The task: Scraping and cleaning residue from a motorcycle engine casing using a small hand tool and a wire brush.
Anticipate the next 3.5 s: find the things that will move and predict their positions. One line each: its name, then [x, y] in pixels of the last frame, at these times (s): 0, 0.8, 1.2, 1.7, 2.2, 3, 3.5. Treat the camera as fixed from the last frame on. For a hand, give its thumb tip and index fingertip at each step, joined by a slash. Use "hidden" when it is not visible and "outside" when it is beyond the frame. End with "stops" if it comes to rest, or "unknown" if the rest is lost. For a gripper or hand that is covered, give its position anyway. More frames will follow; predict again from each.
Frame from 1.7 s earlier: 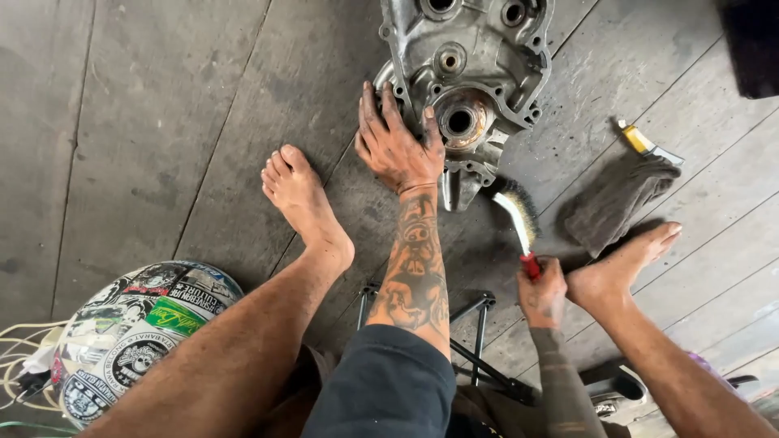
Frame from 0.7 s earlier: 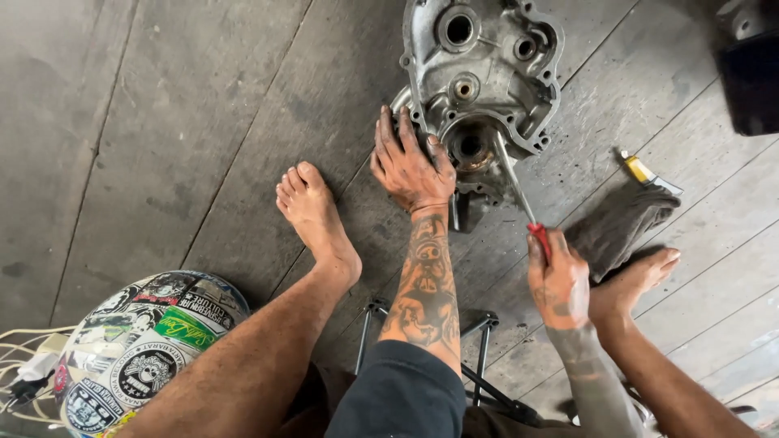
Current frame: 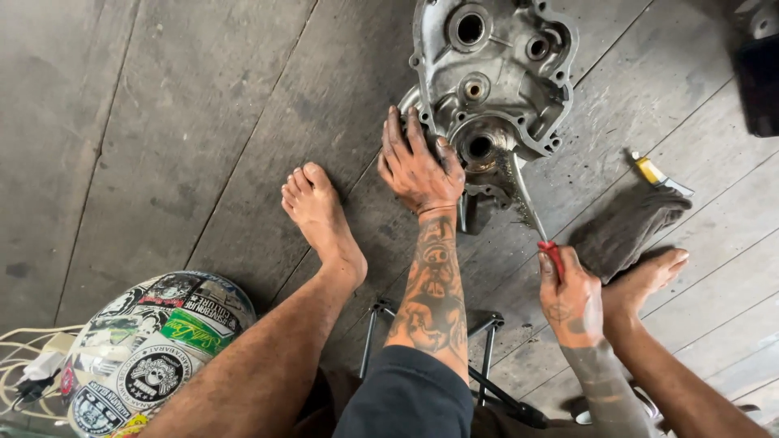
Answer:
red-handled wire brush: [533, 215] [541, 188] [534, 177] [535, 191] [538, 210] [525, 202] [524, 176]
right hand: [537, 248]/[543, 254] [545, 235]/[552, 238] [536, 246]/[544, 250] [537, 235]/[548, 241] [536, 246]/[548, 250] [527, 242]/[536, 247] [531, 233]/[537, 246]

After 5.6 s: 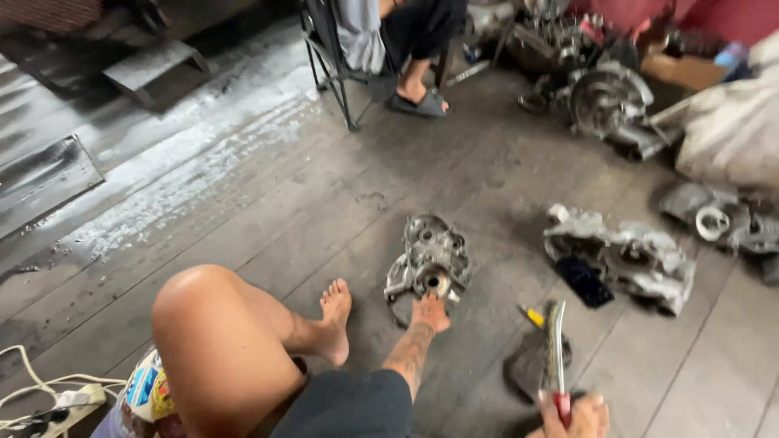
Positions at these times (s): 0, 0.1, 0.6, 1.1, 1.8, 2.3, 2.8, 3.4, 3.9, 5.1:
grey metal engine casing half: [427, 265] [429, 268] [423, 285] [423, 286] [420, 291] [445, 304] [451, 306] [436, 330] [436, 337] [493, 274]
red-handled wire brush: hidden [562, 369] [536, 372] [517, 363] [523, 345] [503, 364] [522, 376] [523, 369] [502, 406] outside
left hand: [444, 321]/[438, 305] [439, 325]/[439, 304] [427, 346]/[419, 319] [429, 337]/[427, 307] [387, 330]/[367, 314] [430, 365]/[425, 361] [411, 306]/[408, 291] [406, 314]/[401, 290] [411, 302]/[390, 302] [440, 255]/[401, 264]

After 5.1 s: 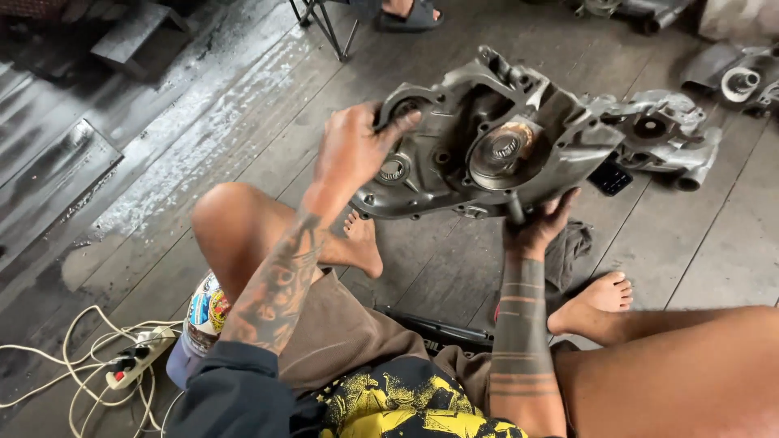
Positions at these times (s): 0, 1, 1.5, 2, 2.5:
grey metal engine casing half: [487, 144] [534, 173] [555, 177] stops
left hand: [429, 125]/[395, 147] [403, 257]/[340, 180] [482, 313]/[471, 188] [510, 301]/[496, 175] [514, 309]/[517, 195]
right hand: [583, 182]/[546, 163] [649, 286]/[682, 225] [575, 277]/[659, 278] [637, 295]/[692, 245] [647, 293]/[693, 231]

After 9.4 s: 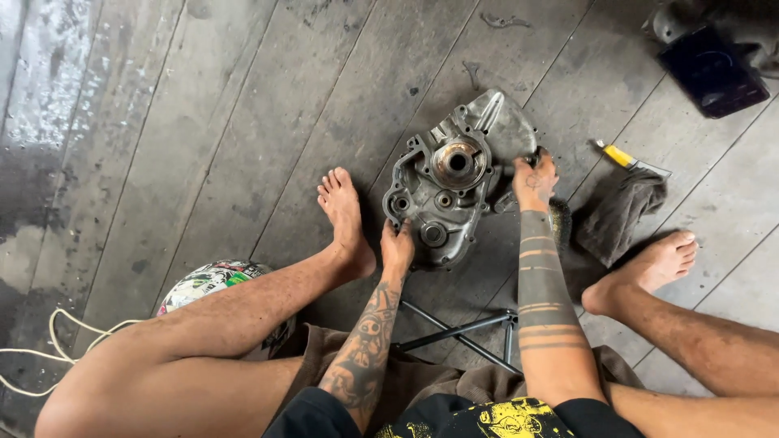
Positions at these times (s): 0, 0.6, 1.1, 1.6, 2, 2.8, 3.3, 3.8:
grey metal engine casing half: [456, 178] [455, 166] [455, 163] [458, 167] [458, 177] [458, 155] [443, 168] [436, 160]
red-handled wire brush: [559, 231] [559, 231] [559, 231] [544, 233] [541, 231] [560, 245] [534, 250] [519, 218]
left hand: [410, 215]/[389, 215] [412, 220]/[397, 215] [432, 235]/[400, 217] [429, 242]/[412, 227] [433, 258]/[419, 244] [428, 207]/[408, 197] [422, 234]/[423, 237] [409, 238]/[405, 244]
right hand: [515, 158]/[540, 152] [505, 149]/[532, 134] [582, 223]/[598, 222] [513, 278]/[540, 270] [517, 276]/[541, 263] [527, 290]/[540, 282] [515, 289]/[526, 280] [517, 248]/[523, 246]

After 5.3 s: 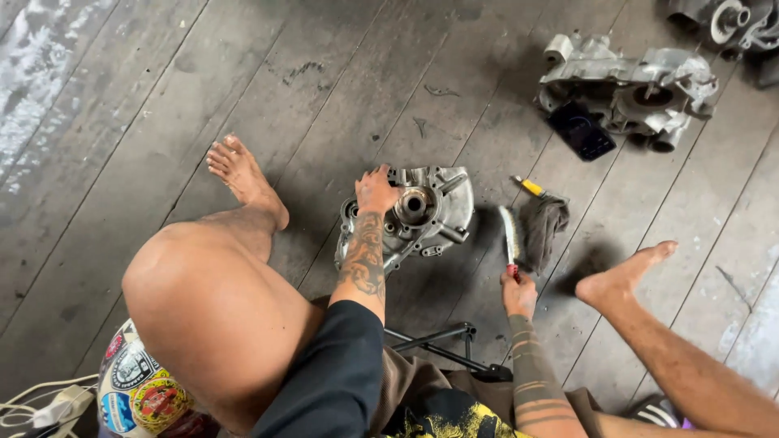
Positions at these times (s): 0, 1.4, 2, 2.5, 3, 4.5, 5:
grey metal engine casing half: [407, 217] [419, 238] [421, 240] [418, 243] [419, 243] hidden [420, 236]
red-handled wire brush: [510, 243] [433, 221] [431, 211] [429, 204] [433, 205] hidden [439, 232]
left hand: [400, 186]/[386, 166] [402, 213]/[390, 207] [403, 213]/[394, 208] [400, 218]/[391, 210] [398, 217]/[392, 207] unknown
right hand: [504, 277]/[508, 278] [432, 247]/[438, 251] [432, 245]/[440, 249] [441, 278]/[446, 279] [434, 239]/[443, 244] [471, 251]/[473, 241] [448, 263]/[447, 234]

